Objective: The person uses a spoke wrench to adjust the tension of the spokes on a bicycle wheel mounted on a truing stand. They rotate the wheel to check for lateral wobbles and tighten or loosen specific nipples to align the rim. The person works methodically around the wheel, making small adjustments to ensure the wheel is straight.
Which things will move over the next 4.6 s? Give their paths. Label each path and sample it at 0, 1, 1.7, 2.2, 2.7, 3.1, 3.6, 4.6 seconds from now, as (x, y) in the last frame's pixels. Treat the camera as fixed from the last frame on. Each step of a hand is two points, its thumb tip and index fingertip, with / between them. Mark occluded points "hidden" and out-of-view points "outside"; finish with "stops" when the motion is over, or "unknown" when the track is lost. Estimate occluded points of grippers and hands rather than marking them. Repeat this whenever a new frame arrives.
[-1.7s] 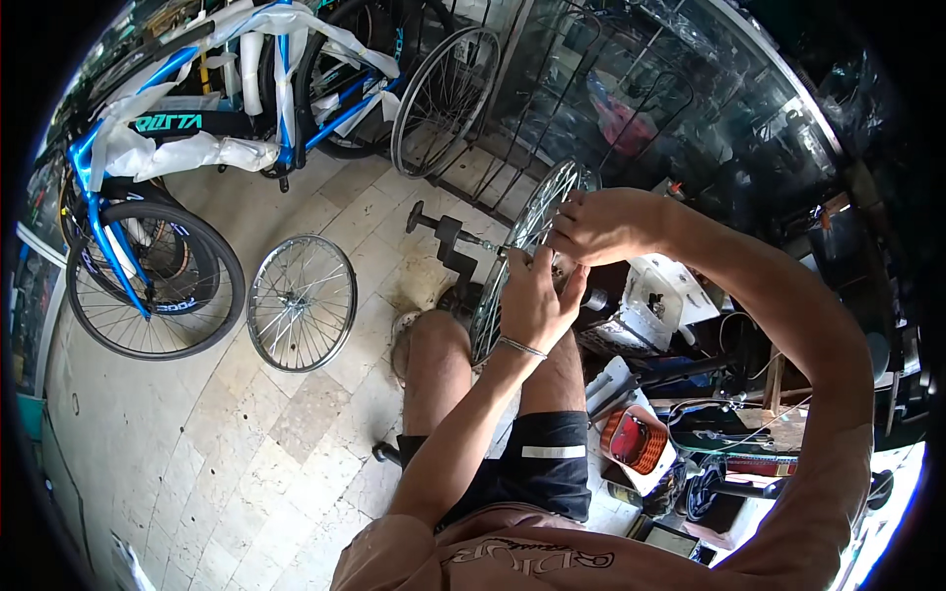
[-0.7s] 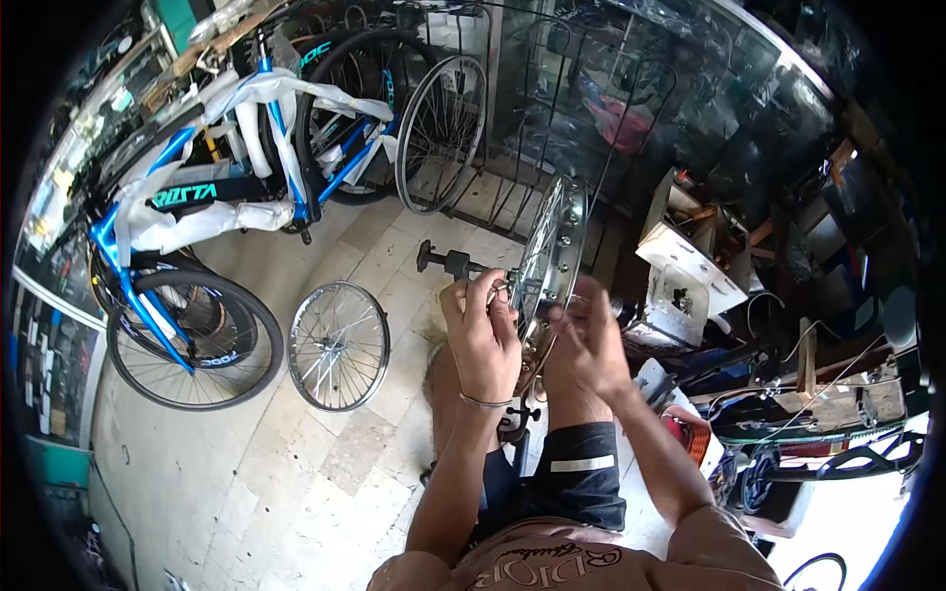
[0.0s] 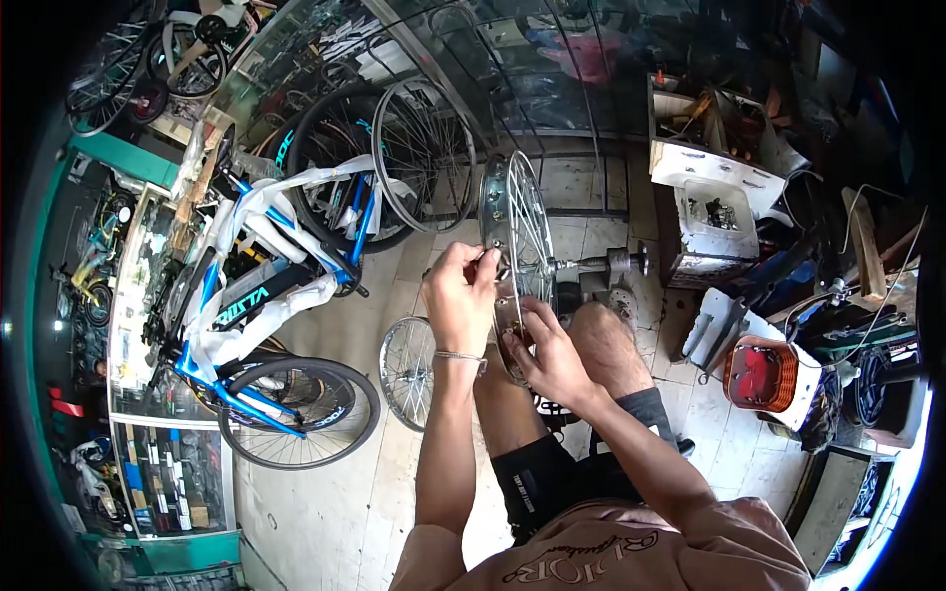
small round metal spoke wrench: (495, 263) (586, 285) (560, 275) (543, 267) (575, 256) (703, 255) hidden hidden
left hand: (489, 256)/(478, 252) (492, 300)/(473, 283) (497, 265)/(498, 273) (493, 269)/(492, 273) (488, 275)/(488, 277) (470, 279)/(487, 273) (487, 345)/(508, 321) (446, 332)/(452, 290)
right hand: (512, 340)/(516, 319) (587, 279)/(587, 290) (554, 263)/(558, 271) (540, 266)/(546, 277) (565, 255)/(567, 260) (710, 248)/(694, 248) (682, 232)/(689, 223) (652, 236)/(647, 219)

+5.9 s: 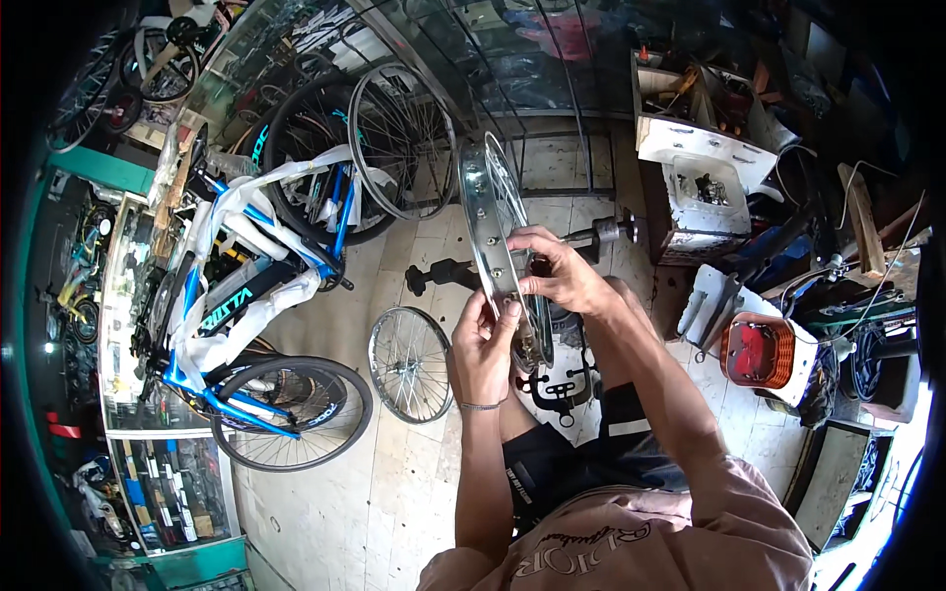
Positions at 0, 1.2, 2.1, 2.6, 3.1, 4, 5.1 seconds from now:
chrome spoked wheel with wide rim: (507, 254) (502, 253) (468, 265) (471, 262) (474, 267) (483, 254) (482, 257)
small round metal spoke wrench: hidden hidden (494, 331) (492, 327) (498, 329) (511, 350) (529, 349)
left hand: (512, 302)/(508, 286) (538, 373)/(531, 357) (493, 331)/(490, 321) (491, 318)/(490, 314) (492, 312)/(488, 304) (516, 353)/(506, 337) (533, 354)/(529, 341)
right hand: (515, 290)/(507, 250) (563, 343)/(567, 328) (542, 369)/(542, 372) (543, 359)/(548, 358) (555, 354)/(558, 357) (553, 358)/(544, 356) (551, 343)/(548, 342)

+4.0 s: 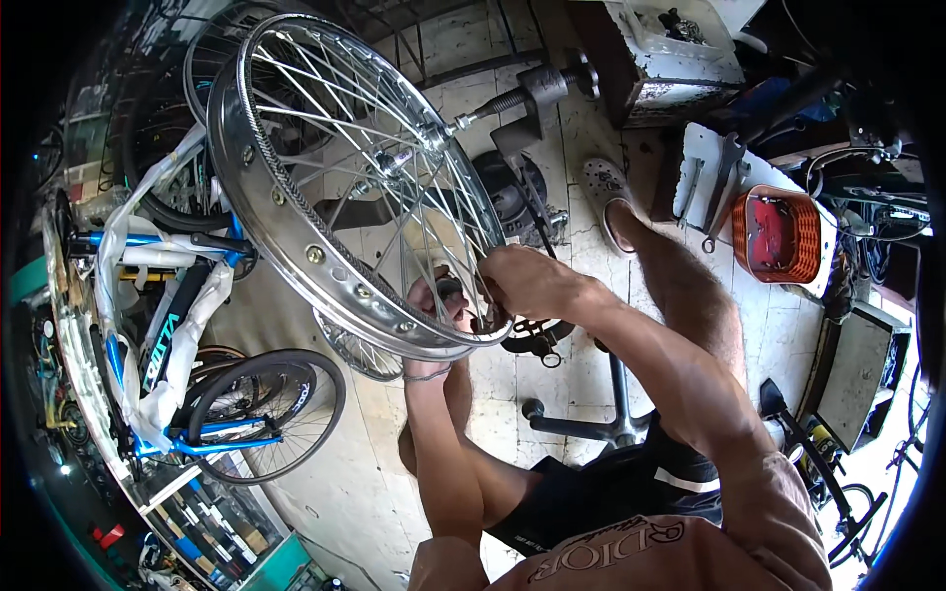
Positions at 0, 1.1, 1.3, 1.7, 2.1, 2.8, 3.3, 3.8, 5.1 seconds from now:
small round metal spoke wrench: (449, 293) (471, 286) (470, 288) (476, 283) stops
left hand: (456, 297)/(439, 275) (478, 294)/(469, 275) (470, 294)/(464, 276) (486, 301)/(471, 273) (481, 295)/(480, 267) (477, 287)/(477, 269) (477, 286)/(479, 274) (479, 291)/(479, 271) (471, 289)/(470, 269)
right hand: (508, 292)/(495, 290) (498, 274)/(495, 271) (501, 285)/(500, 281) (504, 276)/(494, 275) (503, 281)/(494, 277) (511, 285)/(505, 281) (503, 287)/(503, 287) stops

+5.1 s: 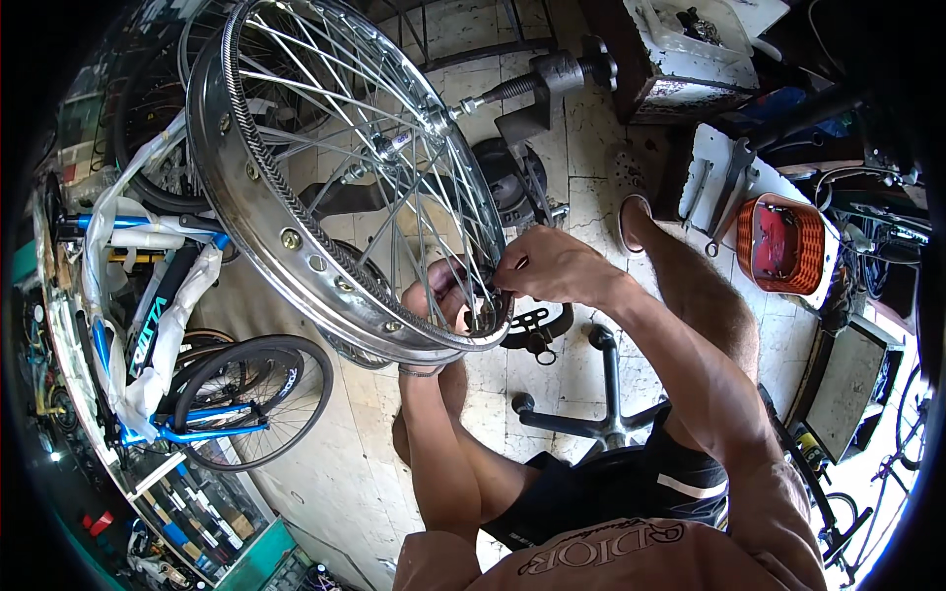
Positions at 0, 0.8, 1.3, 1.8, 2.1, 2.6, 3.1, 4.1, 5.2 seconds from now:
left hand: (469, 282)/(468, 261) (472, 299)/(465, 265) (488, 281)/(472, 262) (476, 272)/(482, 259) (464, 275)/(464, 269) (464, 268)/(479, 262) (484, 260)/(482, 253) (463, 298)/(457, 275) (475, 269)/(484, 263)
right hand: (503, 282)/(507, 276) (499, 279)/(501, 275) (517, 280)/(499, 275) (499, 332)/(502, 277) (496, 333)/(501, 274) (495, 337)/(509, 275) stops

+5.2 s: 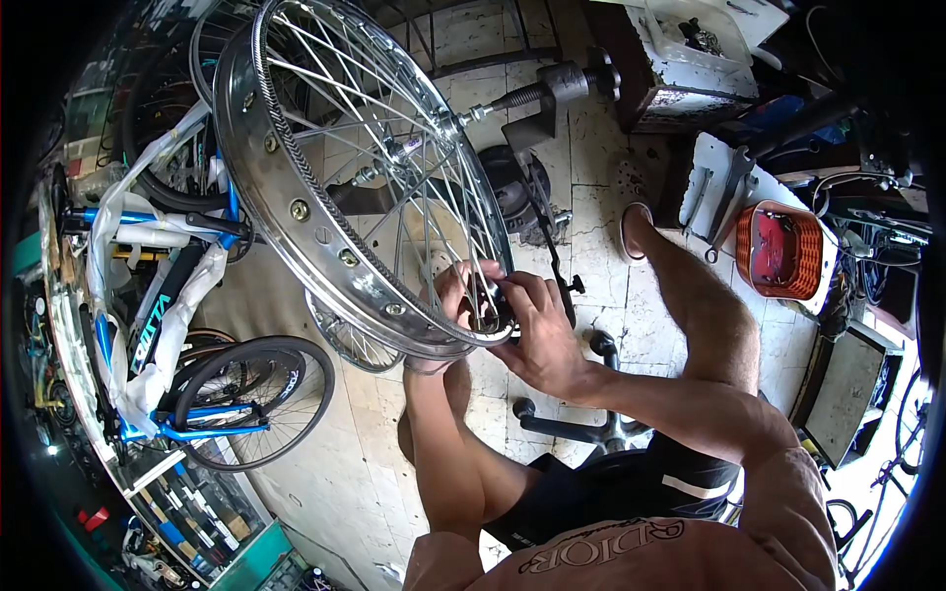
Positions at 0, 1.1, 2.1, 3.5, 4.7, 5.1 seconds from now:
left hand: (478, 273)/(487, 268) (474, 297)/(471, 286) (483, 291)/(485, 271) (502, 278)/(481, 259) (503, 291)/(493, 259) (486, 288)/(483, 270)

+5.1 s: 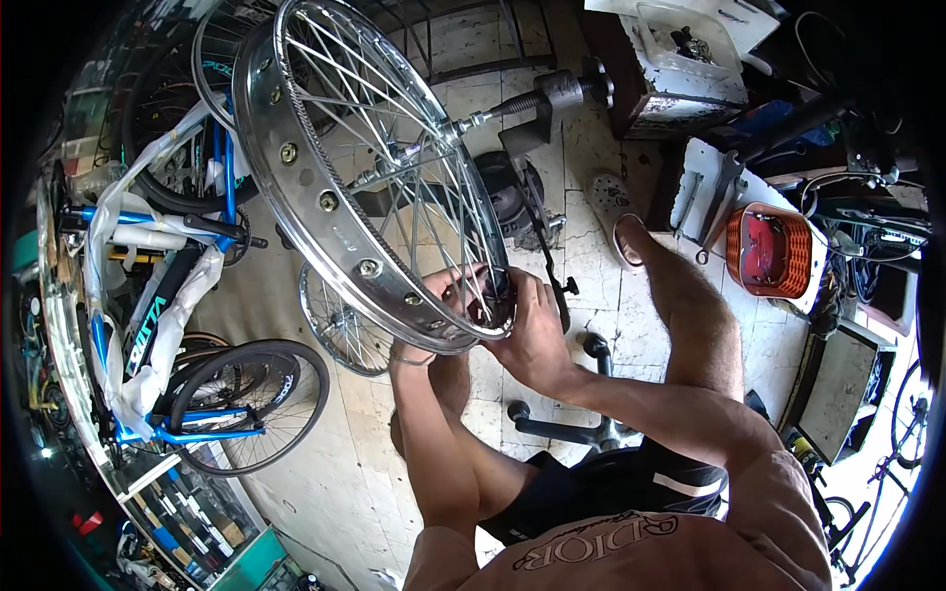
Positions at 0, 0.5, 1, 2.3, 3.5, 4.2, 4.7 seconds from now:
chrome spoked wheel with wide rim: (381, 168) (369, 172) (348, 189) (357, 182) (375, 179) (378, 179) (415, 162)
left hand: (484, 289)/(481, 271) (501, 291)/(495, 262) (484, 306)/(477, 286) (475, 286)/(477, 263) (497, 286)/(490, 266) (503, 289)/(484, 256) (501, 284)/(492, 236)
right hand: (487, 333)/(514, 267) (489, 338)/(517, 270) (494, 336)/(511, 269) (494, 331)/(517, 261) (486, 325)/(512, 269) (499, 338)/(517, 287) (516, 328)/(518, 284)

